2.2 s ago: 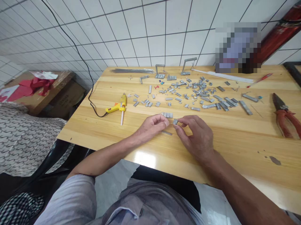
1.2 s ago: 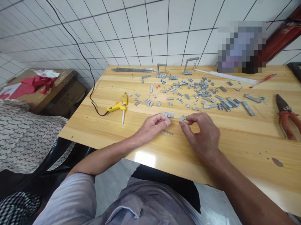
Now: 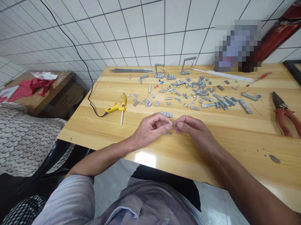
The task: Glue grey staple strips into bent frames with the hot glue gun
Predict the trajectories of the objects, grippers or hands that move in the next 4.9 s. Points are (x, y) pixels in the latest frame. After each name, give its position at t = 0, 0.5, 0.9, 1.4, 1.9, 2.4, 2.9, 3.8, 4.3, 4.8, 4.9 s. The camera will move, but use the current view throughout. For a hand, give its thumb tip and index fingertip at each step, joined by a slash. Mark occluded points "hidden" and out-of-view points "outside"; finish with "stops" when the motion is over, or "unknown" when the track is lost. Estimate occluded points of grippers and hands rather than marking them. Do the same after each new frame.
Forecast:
left hand: (171, 125)/(170, 126) (175, 127)/(177, 131) (175, 125)/(176, 127) (174, 131)/(181, 130) (173, 131)/(177, 128) (174, 132)/(176, 131) (173, 129)/(173, 128) (167, 130)/(168, 132) (170, 129)/(169, 129) (171, 125)/(168, 128) (171, 126)/(167, 129)
right hand: (176, 123)/(176, 129) (174, 124)/(176, 133) (177, 125)/(178, 133) (175, 128)/(173, 135) (175, 128)/(173, 134) (172, 129)/(172, 134) (174, 126)/(173, 131) (169, 131)/(174, 136) (171, 129)/(175, 134) stops

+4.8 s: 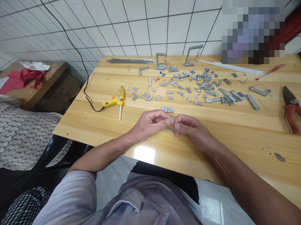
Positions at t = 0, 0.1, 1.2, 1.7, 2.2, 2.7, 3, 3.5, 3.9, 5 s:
left hand: (174, 121)/(171, 124) (174, 123)/(169, 125) (167, 116)/(166, 120) (164, 113)/(160, 114) (169, 122)/(164, 119) (177, 124)/(172, 122) (175, 122)/(173, 121) (176, 125)/(172, 125) (175, 128)/(169, 127) (175, 129)/(175, 130)
right hand: (173, 125)/(176, 130) (172, 125)/(176, 130) (170, 127)/(173, 128) (170, 129)/(173, 127) (171, 126)/(173, 123) (173, 123)/(175, 125) (174, 122)/(177, 127) (174, 124)/(177, 128) (173, 126)/(175, 123) (178, 126)/(179, 130)

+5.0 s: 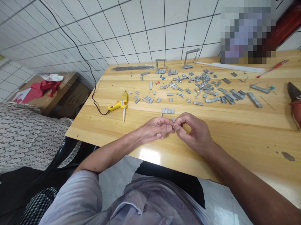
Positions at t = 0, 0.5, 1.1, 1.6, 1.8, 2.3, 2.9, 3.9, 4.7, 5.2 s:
left hand: (173, 128)/(174, 129) (169, 119)/(165, 123) (132, 90)/(132, 90) (159, 102)/(157, 106) (177, 118)/(178, 118) (178, 117)/(172, 123) (171, 114)/(170, 120) (143, 93)/(138, 100) (151, 113)/(150, 119) (152, 117)/(156, 119)
right hand: (177, 125)/(178, 129) (174, 123)/(173, 121) (178, 122)/(181, 131) (177, 116)/(179, 128) (180, 117)/(184, 129) (179, 121)/(186, 131) (180, 121)/(185, 134) (171, 123)/(167, 125) (176, 120)/(175, 124) (173, 128)/(172, 126)

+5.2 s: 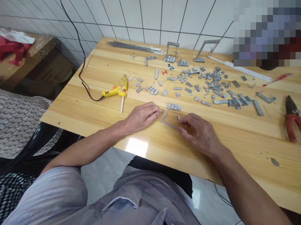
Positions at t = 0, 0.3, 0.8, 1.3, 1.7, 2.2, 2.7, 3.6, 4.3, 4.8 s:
L-shaped grey staple strip frame: (166, 123) (166, 123) (164, 125) (165, 126) (165, 126) (165, 126) (166, 126) (185, 116) (196, 121) (190, 122)
short grey staple piece: (179, 117) (179, 117) (179, 117) (179, 117) (180, 117) (180, 121) (181, 122) hidden (182, 124) (176, 121)
left hand: (158, 112)/(161, 114) (158, 113)/(161, 116) (158, 110)/(156, 116) (156, 112)/(158, 116) (156, 111)/(155, 116) (159, 111)/(157, 115) (163, 129)/(167, 121) (193, 124)/(183, 123) (178, 125)/(178, 121) (170, 120)/(172, 119)
right hand: (180, 126)/(179, 124) (175, 128)/(175, 127) (176, 127)/(174, 129) (190, 121)/(182, 122) (184, 120)/(180, 116) (186, 122)/(179, 120) (185, 124)/(179, 119) (184, 126)/(187, 117) (204, 122)/(199, 124) (194, 123)/(191, 122)

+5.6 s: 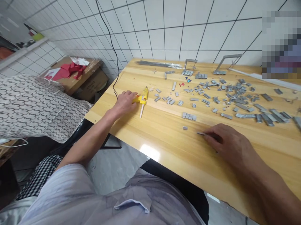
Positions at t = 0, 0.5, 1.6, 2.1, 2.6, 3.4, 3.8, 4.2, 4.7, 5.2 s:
yellow hot glue gun: (143, 98) (145, 96) (181, 108) (177, 110) (176, 112) (177, 109) (182, 108) stops
L-shaped grey staple strip frame: (202, 133) (206, 130) (236, 114) (219, 119) (220, 121) stops
left hand: (134, 102)/(137, 95) (137, 102)/(141, 94) (182, 112)/(176, 114) (182, 119)/(175, 119) (181, 121)/(177, 119) (181, 120)/(176, 118) (185, 120)/(177, 120) (184, 123)/(175, 123) (185, 123)/(171, 124) (183, 123)/(169, 125)
right hand: (205, 134)/(204, 135) (208, 132)/(209, 132) (230, 113)/(233, 110) (216, 119)/(216, 116) (215, 121)/(213, 119) (215, 123)/(213, 121) (215, 121)/(214, 121) (216, 121)/(214, 120) (214, 122)/(213, 121) (214, 123)/(212, 121)

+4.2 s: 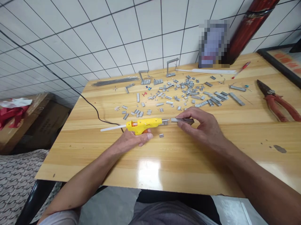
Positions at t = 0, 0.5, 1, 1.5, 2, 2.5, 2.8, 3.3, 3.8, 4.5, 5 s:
left hand: (154, 134)/(148, 136) (155, 135)/(144, 140) (154, 134)/(143, 141) (153, 133)/(143, 140) (154, 134)/(143, 141) (154, 133)/(143, 141) (153, 133)/(142, 141) (154, 133)/(142, 141) (153, 133)/(141, 142) stops

